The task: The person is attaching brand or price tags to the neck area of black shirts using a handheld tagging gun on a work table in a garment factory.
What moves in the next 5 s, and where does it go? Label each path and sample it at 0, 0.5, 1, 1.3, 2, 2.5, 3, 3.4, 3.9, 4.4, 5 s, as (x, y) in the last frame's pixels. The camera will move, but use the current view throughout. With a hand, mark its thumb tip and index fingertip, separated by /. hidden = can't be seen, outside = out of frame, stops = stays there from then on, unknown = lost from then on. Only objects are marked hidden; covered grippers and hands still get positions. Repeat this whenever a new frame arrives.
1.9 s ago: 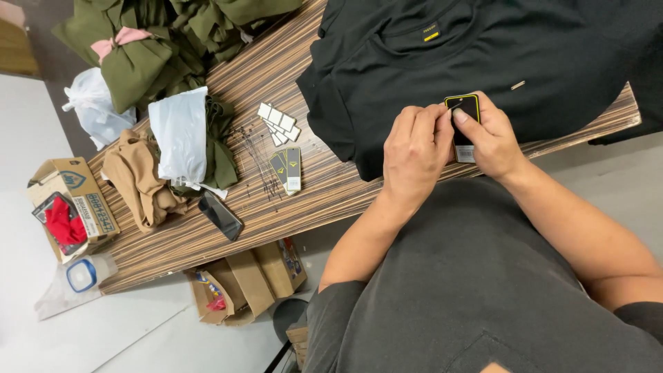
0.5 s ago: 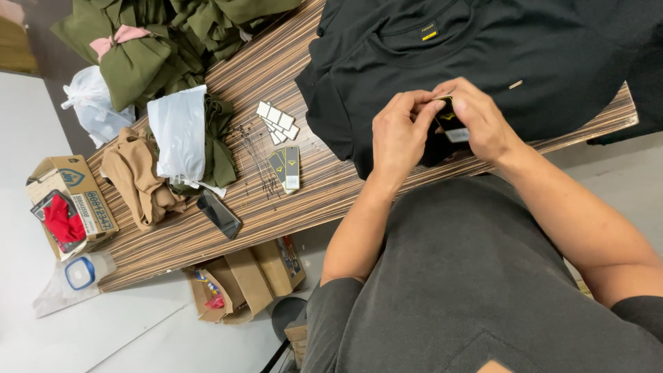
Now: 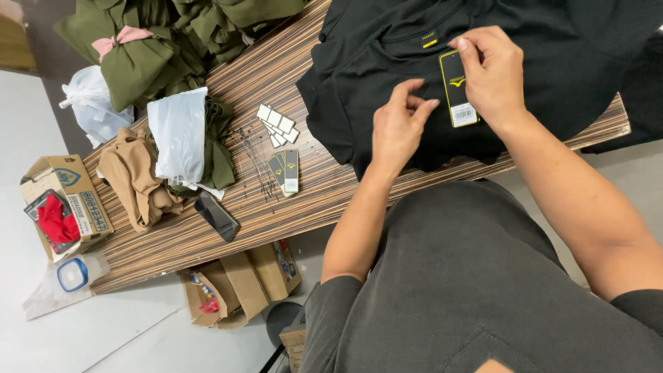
thin black tag string: (452, 52) (440, 44) (428, 61) (433, 51) (429, 75) (428, 73) (426, 66) (425, 68) (427, 72) (429, 70) (432, 67)
left hand: (433, 103)/(422, 86) (399, 101)/(398, 97) (403, 75)/(407, 66) (413, 54)/(406, 54) (417, 53)/(418, 50) (414, 55)/(410, 57) (407, 52)/(411, 59) (408, 57)/(413, 65) (416, 55)/(414, 70) (416, 48)/(411, 63) (427, 44)/(416, 50)
right hand: (461, 42)/(452, 47) (446, 39)/(442, 36) (449, 46)/(442, 47) (449, 31)/(450, 38) (442, 17)/(443, 35) (429, 31)/(438, 44) (425, 36)/(434, 45) (427, 26)/(434, 44) (427, 28)/(434, 44) (426, 30)/(435, 46) (427, 36)/(433, 41)

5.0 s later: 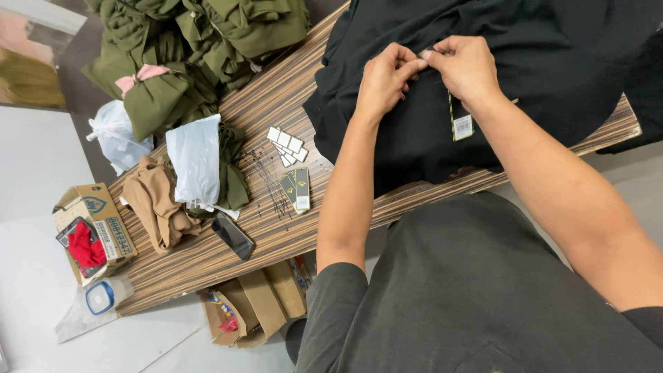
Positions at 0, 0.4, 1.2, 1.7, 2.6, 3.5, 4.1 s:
black T-shirt: (477, 93) (479, 92) (476, 94) (480, 91) (477, 79) (478, 71) (472, 89)
thin black tag string: (431, 83) (430, 84) (429, 88) (426, 89) (438, 71) (442, 69) (446, 62)
left hand: (425, 62)/(415, 68) (421, 48)/(424, 42) (436, 43)/(436, 50) (434, 40)/(433, 48) (440, 49)/(439, 57) (445, 61)/(441, 64) (348, 156)/(331, 151)
right hand: (424, 54)/(431, 58) (423, 53)/(432, 59) (426, 55)/(430, 55) (459, 57)/(440, 59) (444, 66)/(454, 42) (448, 66)/(453, 33) (563, 107)/(596, 84)

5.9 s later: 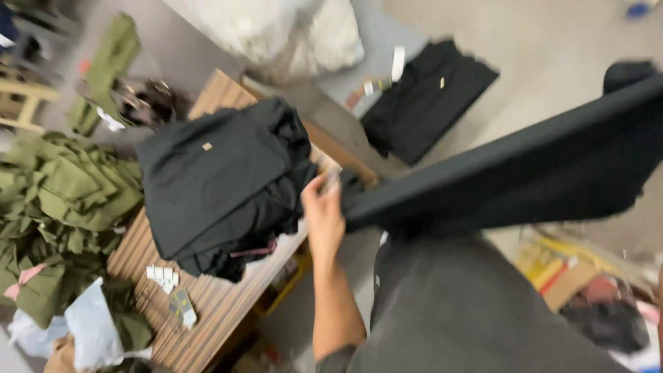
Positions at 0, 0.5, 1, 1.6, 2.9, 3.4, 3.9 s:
black T-shirt: (508, 171) (486, 90) (430, 46) (435, 108) hidden hidden hidden
left hand: (333, 187)/(319, 176) (358, 115)/(323, 105) (361, 132)/(340, 128) (434, 217)/(438, 221) (212, 336)/(214, 330) (166, 311)/(165, 304) (194, 261)/(195, 258)

